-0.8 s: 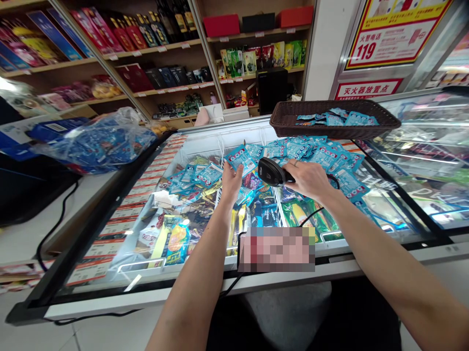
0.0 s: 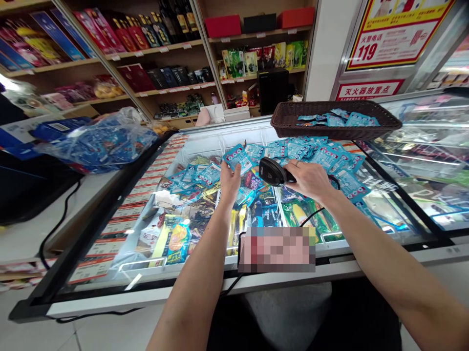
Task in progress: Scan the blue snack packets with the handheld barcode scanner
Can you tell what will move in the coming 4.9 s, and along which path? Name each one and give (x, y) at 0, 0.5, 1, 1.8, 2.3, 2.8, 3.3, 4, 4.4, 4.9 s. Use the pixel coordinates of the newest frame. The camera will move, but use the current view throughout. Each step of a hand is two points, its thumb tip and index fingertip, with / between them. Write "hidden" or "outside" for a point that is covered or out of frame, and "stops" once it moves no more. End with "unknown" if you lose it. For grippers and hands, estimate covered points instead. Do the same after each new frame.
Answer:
black handheld barcode scanner: (275, 173) (275, 172) (281, 165) (286, 160) (285, 162) (282, 164) (278, 169) (275, 172) (275, 173) (279, 166)
blue snack packet: (238, 159) (204, 171) hidden hidden hidden hidden hidden hidden hidden hidden
blue snack packet: hidden (253, 151) (253, 151) (253, 150) (239, 163) (241, 163) (244, 161) (245, 162) (245, 162) (234, 163)
left hand: (240, 164)/(235, 162) (220, 172)/(210, 162) (220, 177)/(228, 173) (252, 162)/(253, 157) (244, 163)/(235, 157) (236, 161)/(232, 161) (240, 163)/(230, 165) (241, 164)/(231, 167) (242, 164)/(232, 166) (231, 165)/(222, 158)
right hand: (285, 180)/(286, 171) (286, 179)/(287, 170) (292, 174)/(293, 166) (294, 170)/(300, 163) (293, 171)/(298, 164) (293, 172)/(295, 165) (289, 175)/(290, 168) (287, 179)/(288, 171) (287, 181)/(287, 171) (291, 174)/(289, 165)

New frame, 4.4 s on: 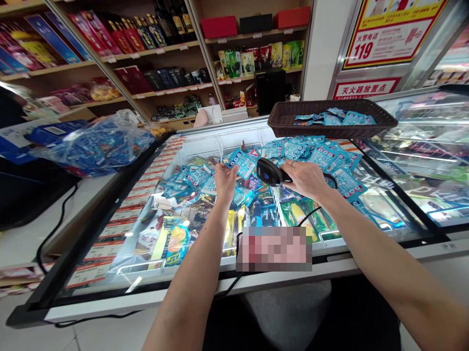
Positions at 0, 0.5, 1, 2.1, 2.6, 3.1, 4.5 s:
black handheld barcode scanner: (272, 173) (276, 166) (283, 155) (283, 158) (281, 161) (280, 162) (274, 172)
blue snack packet: (242, 163) (231, 163) (219, 170) hidden hidden hidden hidden
blue snack packet: hidden hidden hidden (256, 165) (245, 165) (235, 162) (246, 164)
left hand: (239, 165)/(230, 167) (228, 165)/(219, 159) (236, 173)/(230, 163) (265, 173)/(253, 161) (251, 174)/(242, 161) (233, 162)/(226, 152) (241, 164)/(236, 153)
right hand: (284, 181)/(284, 171) (288, 174)/(286, 165) (295, 165)/(293, 153) (296, 165)/(295, 156) (293, 169)/(292, 160) (293, 170)/(291, 161) (287, 176)/(285, 169)

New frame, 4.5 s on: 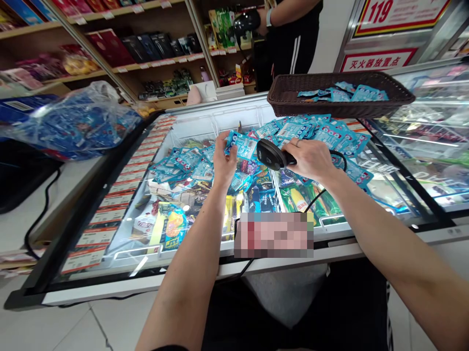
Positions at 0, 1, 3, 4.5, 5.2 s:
blue snack packet: (243, 145) (210, 153) hidden hidden hidden
blue snack packet: hidden hidden hidden (242, 148) (227, 146)
left hand: (237, 145)/(230, 133) (223, 151)/(215, 139) unknown

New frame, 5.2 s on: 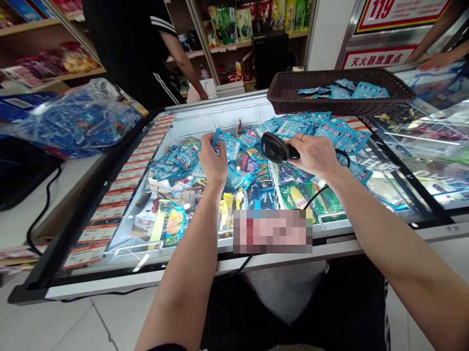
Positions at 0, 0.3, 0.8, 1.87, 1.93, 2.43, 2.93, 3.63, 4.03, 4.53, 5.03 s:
black handheld barcode scanner: (278, 149) (280, 147) (282, 145) (289, 139) (289, 139) (288, 140) (277, 151) stops
blue snack packet: (226, 143) (209, 148) hidden hidden hidden hidden hidden hidden hidden hidden hidden
blue snack packet: hidden hidden hidden (255, 156) (255, 156) (244, 144) (244, 145) (245, 147) (246, 149) (246, 148) (236, 144)
left hand: (223, 143)/(217, 136) (227, 149)/(220, 137) (229, 155)/(236, 151) (263, 161)/(260, 158) (266, 164)/(260, 156) (244, 151)/(236, 137) (242, 149)/(235, 130) (242, 150)/(237, 135) (243, 150)/(239, 137) (243, 150)/(239, 137) (233, 146)/(226, 131)
right hand: (290, 154)/(289, 146) (292, 153)/(292, 145) (294, 152)/(294, 145) (298, 149)/(302, 139) (298, 150)/(302, 139) (297, 149)/(300, 139) (291, 156)/(290, 148) stops

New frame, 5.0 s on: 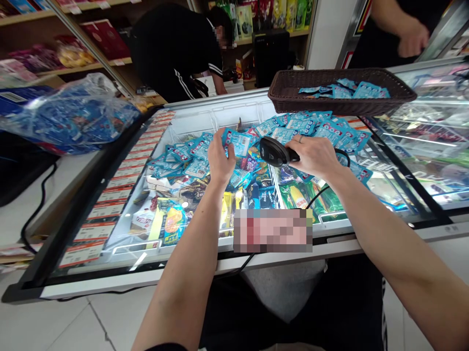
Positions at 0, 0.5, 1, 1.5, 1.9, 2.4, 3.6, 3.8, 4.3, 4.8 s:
black handheld barcode scanner: (276, 152) (288, 140) (290, 137) (288, 140) (284, 143) (279, 147) (277, 150) (276, 150) (279, 148) (288, 139)
blue snack packet: (237, 142) (215, 145) hidden hidden hidden hidden hidden hidden hidden hidden
blue snack packet: hidden hidden hidden (257, 151) (253, 150) (242, 139) (244, 139) (244, 139) (217, 143) hidden
left hand: (233, 144)/(226, 130) (233, 150)/(230, 136) (260, 158)/(261, 144) (261, 155)/(252, 146) (259, 158)/(248, 145) (237, 149)/(232, 131) (239, 149)/(236, 131) (239, 148)/(236, 131) (228, 151)/(224, 136) (219, 154)/(228, 150)
right hand: (290, 157)/(289, 150) (299, 149)/(300, 139) (299, 147)/(304, 139) (298, 149)/(300, 141) (296, 151)/(298, 142) (292, 153)/(294, 146) (289, 155)/(288, 147) (290, 155)/(288, 147) (292, 154)/(291, 147) (299, 149)/(301, 140)

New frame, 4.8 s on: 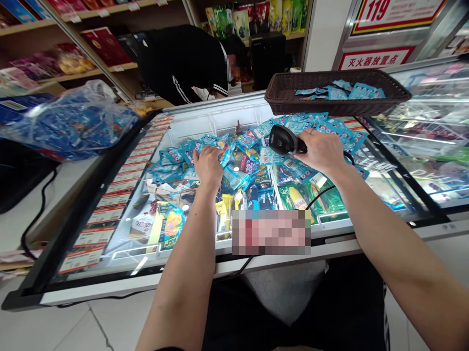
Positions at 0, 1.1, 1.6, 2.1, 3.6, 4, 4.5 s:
black handheld barcode scanner: (285, 141) (281, 146) (279, 150) (279, 150) (273, 152) (281, 145) (285, 142)
blue snack packet: hidden (249, 150) (248, 156) (239, 156) (243, 148) (224, 145) hidden
left hand: (217, 157)/(226, 153) (253, 157)/(246, 141) (255, 164)/(245, 145) (239, 149)/(232, 149) (245, 152)/(238, 149) (227, 147)/(214, 138) (240, 157)/(242, 152)
right hand: (296, 150)/(298, 142) (294, 154)/(295, 146) (291, 156)/(291, 147) (290, 156)/(291, 148) (286, 158)/(286, 149) (293, 153)/(293, 145) (294, 151)/(298, 143)

